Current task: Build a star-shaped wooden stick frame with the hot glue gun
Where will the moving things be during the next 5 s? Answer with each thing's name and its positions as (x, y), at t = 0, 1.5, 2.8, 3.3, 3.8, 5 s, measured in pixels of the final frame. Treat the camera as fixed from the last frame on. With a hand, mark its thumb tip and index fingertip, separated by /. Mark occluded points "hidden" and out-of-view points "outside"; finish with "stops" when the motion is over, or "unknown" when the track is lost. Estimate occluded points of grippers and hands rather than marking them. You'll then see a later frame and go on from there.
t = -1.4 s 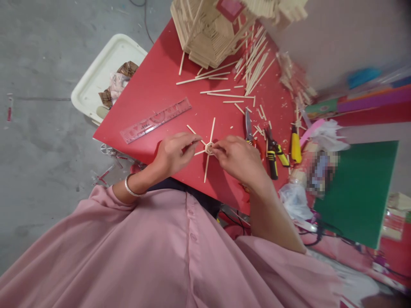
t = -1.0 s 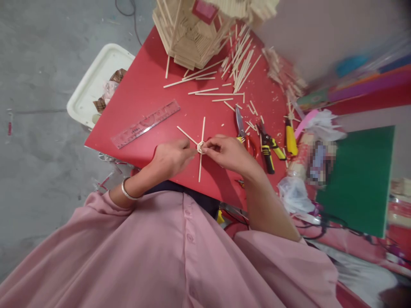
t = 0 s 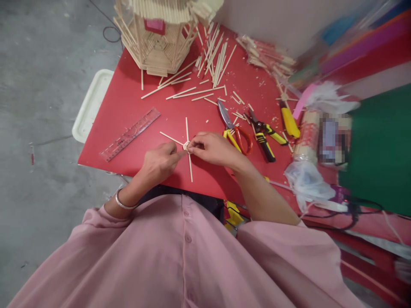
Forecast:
right hand: (190, 148)/(189, 151) (190, 147)/(187, 152) (190, 149)/(198, 152) (190, 148)/(195, 153) (189, 150)/(198, 153) (190, 151)/(190, 153)

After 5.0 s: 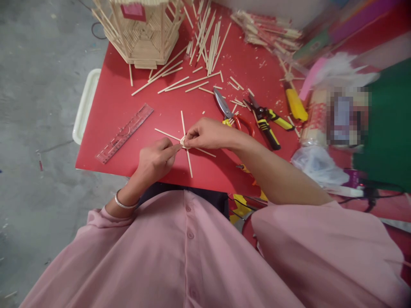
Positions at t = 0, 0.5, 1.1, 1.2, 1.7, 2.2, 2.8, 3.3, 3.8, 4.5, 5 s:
star-shaped wooden stick frame: (184, 142) (184, 142) (185, 142) (185, 142) (186, 141) (187, 140) (191, 141) (193, 141) (186, 139) (196, 135) (260, 101)
left hand: (176, 148)/(181, 146) (175, 149)/(182, 147) (176, 149)/(181, 147) (176, 149)/(181, 146) (176, 149)/(180, 145) (176, 149)/(177, 148) (180, 150)/(181, 150) (185, 151)/(187, 150) (171, 152)/(163, 155) (179, 155)/(171, 149) (270, 93)/(243, 112)
right hand: (186, 146)/(187, 148) (187, 145)/(189, 148) (186, 144)/(193, 148) (185, 142)/(196, 148) (195, 146)/(184, 143) (198, 157)/(190, 149) (195, 153)/(193, 159) (197, 144)/(196, 156) (189, 164)/(195, 162) (200, 161)/(191, 164) (268, 136)/(249, 126)

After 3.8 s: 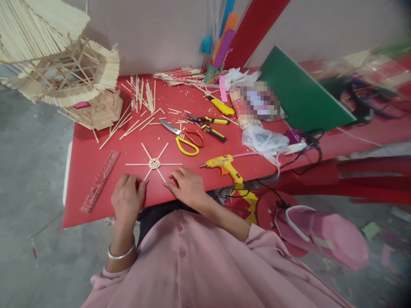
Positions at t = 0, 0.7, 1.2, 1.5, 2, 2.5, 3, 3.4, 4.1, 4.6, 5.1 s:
star-shaped wooden stick frame: (154, 163) (154, 158) (169, 125) (164, 118) (157, 118) (161, 119) (158, 122) (168, 126) (163, 133) (158, 150) (163, 150)
yellow hot glue gun: (225, 165) (225, 165) (225, 165) (225, 165) (225, 165) (225, 165) (225, 165) (225, 165) (225, 165) (225, 164) (206, 146)
left hand: (145, 179)/(141, 184) (146, 178)/(141, 177) (164, 122)/(168, 133) (158, 112)/(162, 126) (158, 121)/(161, 131) (164, 121)/(163, 133) (159, 122)/(159, 130) (167, 129)/(167, 137) (165, 135)/(163, 143) (161, 159)/(160, 163) (168, 163)/(164, 164)
right hand: (164, 182)/(170, 179) (164, 176)/(162, 181) (187, 141)/(179, 139) (179, 126)/(182, 115) (170, 125)/(172, 127) (172, 126)/(172, 129) (194, 129)/(187, 119) (173, 144)/(175, 124) (178, 195)/(180, 189) (229, 174)/(230, 167) (207, 160)/(208, 155)

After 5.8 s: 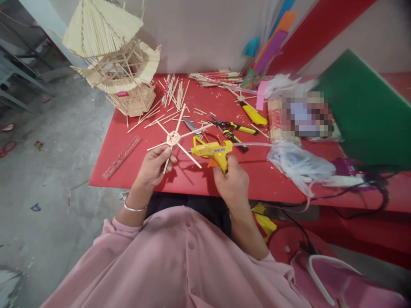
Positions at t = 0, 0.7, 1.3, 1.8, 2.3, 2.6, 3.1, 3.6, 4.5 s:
star-shaped wooden stick frame: (173, 139) (167, 140) (166, 141) (166, 140) (158, 139) (165, 148) (166, 151) (168, 150) (169, 150)
yellow hot glue gun: (216, 152) (223, 140) (208, 139) (205, 143) (213, 153) (268, 177) (232, 172) (227, 168) (227, 168)
left hand: (174, 147)/(172, 150) (164, 150)/(166, 151) (166, 148)/(169, 153) (164, 147)/(169, 151) (161, 145)/(162, 146) (169, 158)/(168, 157) (168, 164)/(168, 158) (160, 153)/(160, 153) (167, 159)/(171, 152)
right hand: (217, 166)/(220, 157) (217, 156)/(222, 148) (209, 155)/(214, 142) (208, 158)/(211, 146) (212, 168)/(213, 162) (261, 190)/(263, 200) (235, 183)/(240, 175) (196, 160)/(195, 158) (171, 165)/(168, 152)

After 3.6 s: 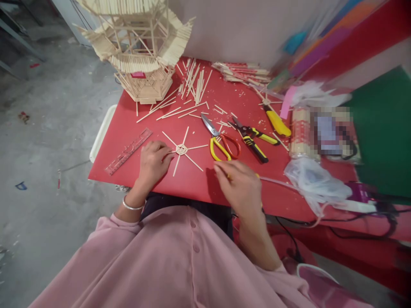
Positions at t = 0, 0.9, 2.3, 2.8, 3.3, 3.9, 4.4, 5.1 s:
left hand: (173, 152)/(172, 152) (179, 159)/(184, 152) (174, 153)/(176, 150) (174, 155)/(175, 148) (176, 154)/(178, 147) (176, 153)/(177, 147) (172, 153)/(174, 150) (172, 130)/(175, 132)
right hand: (216, 167)/(213, 163) (183, 166)/(180, 150) (188, 152)/(187, 149) (188, 152)/(187, 146) (187, 153)/(188, 146) (187, 153)/(186, 147) (195, 154)/(193, 147) (211, 135)/(209, 133)

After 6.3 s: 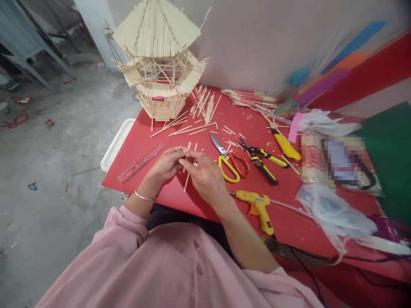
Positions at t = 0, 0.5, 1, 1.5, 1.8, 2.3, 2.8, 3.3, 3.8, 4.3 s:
short wooden stick: (188, 150) (192, 161) stops
left hand: (189, 150)/(187, 155) (183, 160)/(184, 164) stops
right hand: (186, 166)/(178, 160) (202, 169)/(198, 163) (199, 166)/(198, 159) (198, 164)/(195, 157) stops

